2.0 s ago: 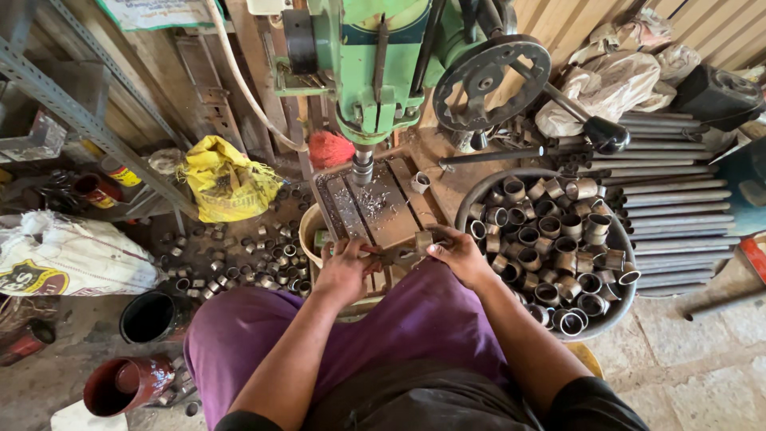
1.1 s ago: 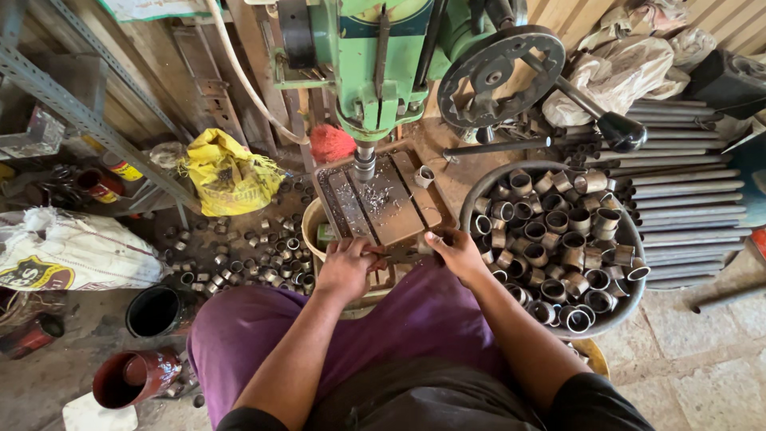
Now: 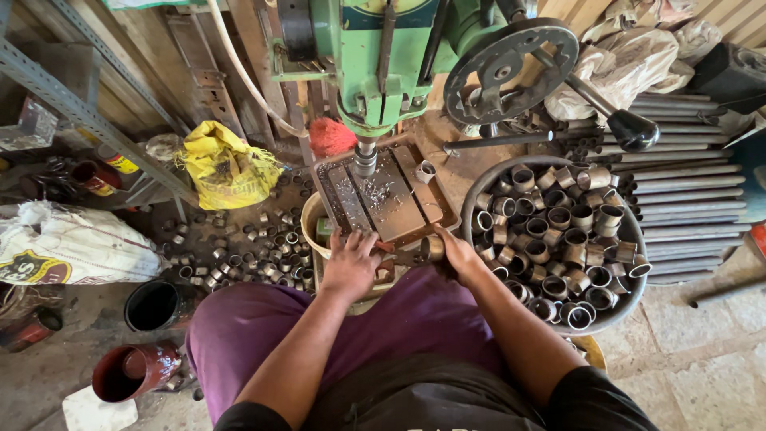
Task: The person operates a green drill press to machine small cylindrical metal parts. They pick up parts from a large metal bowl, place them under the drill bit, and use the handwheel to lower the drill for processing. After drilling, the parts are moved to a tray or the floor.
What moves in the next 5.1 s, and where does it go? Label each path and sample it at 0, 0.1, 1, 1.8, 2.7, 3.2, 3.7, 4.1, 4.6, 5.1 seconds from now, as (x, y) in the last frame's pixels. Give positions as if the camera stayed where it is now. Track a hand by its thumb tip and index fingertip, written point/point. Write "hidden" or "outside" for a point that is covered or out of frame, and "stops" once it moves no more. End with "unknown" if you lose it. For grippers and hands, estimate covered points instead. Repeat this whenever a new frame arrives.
metal gripping pliers: (396, 253) (398, 253) (367, 231) (344, 217) stops
short steel pipe sleeve: (432, 248) (435, 247) (394, 220) (364, 199) stops
drill press handwheel with feed levers: (509, 72) (509, 72) (509, 72) (519, 84) (521, 88) (515, 86) (517, 88) (515, 85) (506, 77) (508, 78)
left hand: (371, 264)/(373, 262) (369, 265)/(374, 261) (355, 240)/(344, 227) (334, 229)/(324, 217) (336, 226)/(326, 217) (335, 225)/(324, 217) stops
right hand: (437, 226)/(430, 250) (440, 223)/(431, 242) (467, 210)/(443, 234) (611, 146)/(600, 118) (540, 146)/(541, 131) (533, 145)/(532, 141) (533, 146)/(531, 141) (529, 145)/(529, 140) (528, 138)/(529, 133) (524, 140)/(524, 134)

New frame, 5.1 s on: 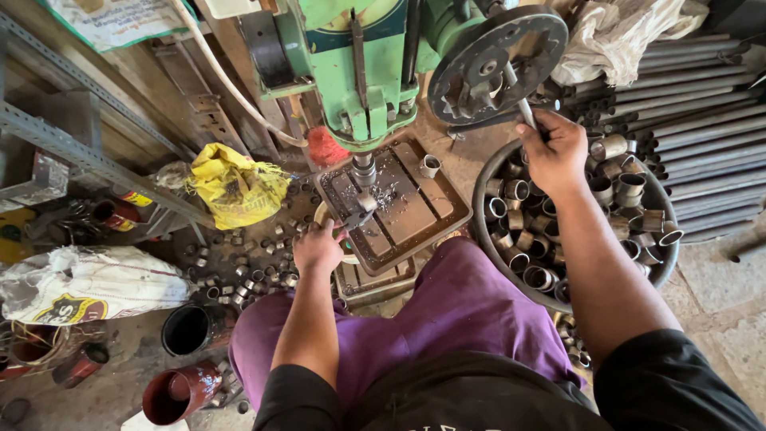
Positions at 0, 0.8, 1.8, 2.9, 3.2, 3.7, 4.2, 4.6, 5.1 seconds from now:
metal gripping pliers: (353, 220) (353, 220) (354, 226) (355, 225) (355, 223) (356, 228) (357, 225) (346, 224) (281, 269)
left hand: (342, 232)/(331, 227) (342, 233)/(332, 230) (344, 235)/(334, 233) (345, 235)/(334, 230) (345, 235)/(334, 230) (346, 242)/(338, 241) (354, 239)/(338, 236) (336, 252)/(324, 225) (274, 288)/(266, 276)
right hand: (521, 127)/(520, 120) (512, 126)/(508, 124) (556, 42)/(546, 21) (529, 111)/(526, 106) (525, 109)/(524, 103) (511, 120)/(513, 106) (560, 117)/(649, 36) (610, 136)/(722, 87) (633, 196)/(644, 187)

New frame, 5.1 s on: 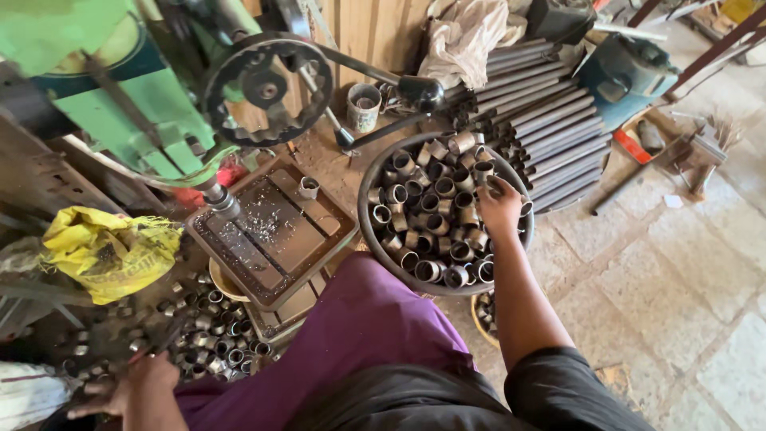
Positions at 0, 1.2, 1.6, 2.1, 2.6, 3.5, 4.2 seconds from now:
metal gripping pliers: (165, 339) (301, 277) (290, 283) (265, 280) (244, 266) stops
short steel pipe sleeve: (493, 190) (332, 242) (319, 259) (283, 258) (255, 245) stops
drill press handwheel with feed levers: (268, 90) (268, 90) (268, 90) (268, 90) (282, 107) (304, 105) (302, 96)
left hand: (159, 363)/(147, 352) (274, 309)/(280, 300) (269, 315)/(280, 299) (252, 301)/(244, 294) (235, 281)/(225, 277) stops
right hand: (481, 187)/(490, 178) (335, 236)/(327, 232) (321, 277)/(312, 246) (337, 227)/(338, 209) (466, 71)/(450, 66) (376, 153)/(374, 154) (358, 139)/(371, 156)

